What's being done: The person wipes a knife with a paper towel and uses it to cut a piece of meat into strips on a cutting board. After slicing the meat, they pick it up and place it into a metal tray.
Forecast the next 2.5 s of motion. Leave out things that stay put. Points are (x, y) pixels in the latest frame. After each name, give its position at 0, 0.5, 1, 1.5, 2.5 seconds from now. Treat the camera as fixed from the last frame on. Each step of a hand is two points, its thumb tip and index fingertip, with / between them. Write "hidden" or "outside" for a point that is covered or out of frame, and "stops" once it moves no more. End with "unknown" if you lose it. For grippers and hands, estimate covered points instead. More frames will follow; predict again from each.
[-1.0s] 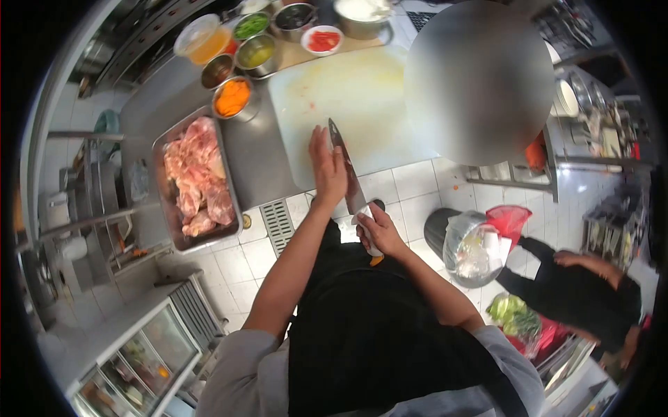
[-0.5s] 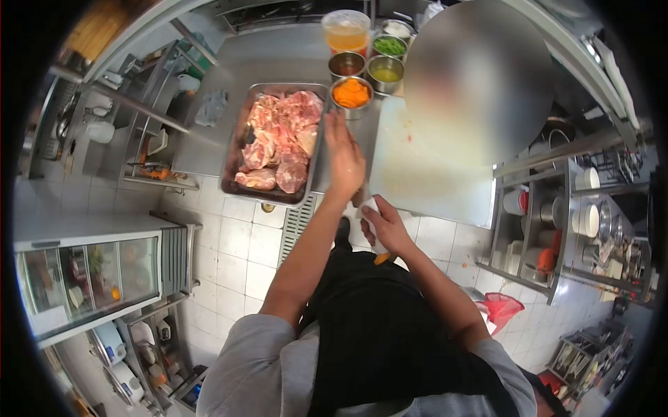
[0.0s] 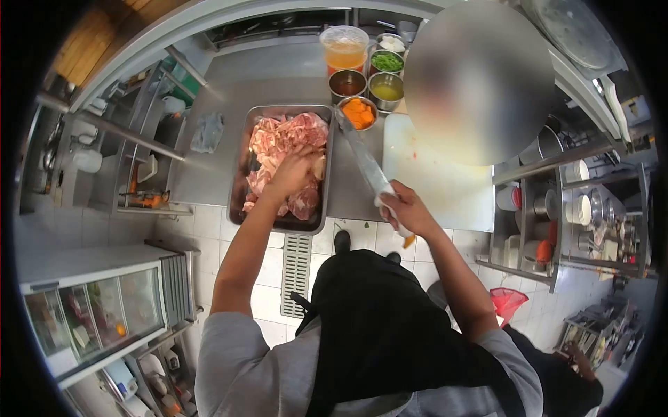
large kitchen knife: (373, 173) (423, 208) (426, 208) (427, 216) (462, 227)
piece of raw meat: hidden (292, 134) (282, 133) (272, 139) (426, 167)
left hand: (307, 166)/(315, 152) (313, 159)/(318, 148) (269, 113)/(275, 118) (272, 132)/(270, 136) (428, 143)/(425, 149)
right hand: (382, 195)/(382, 196) (427, 232)/(426, 238) (427, 231)/(426, 236) (428, 238)/(428, 244) (461, 249)/(455, 254)

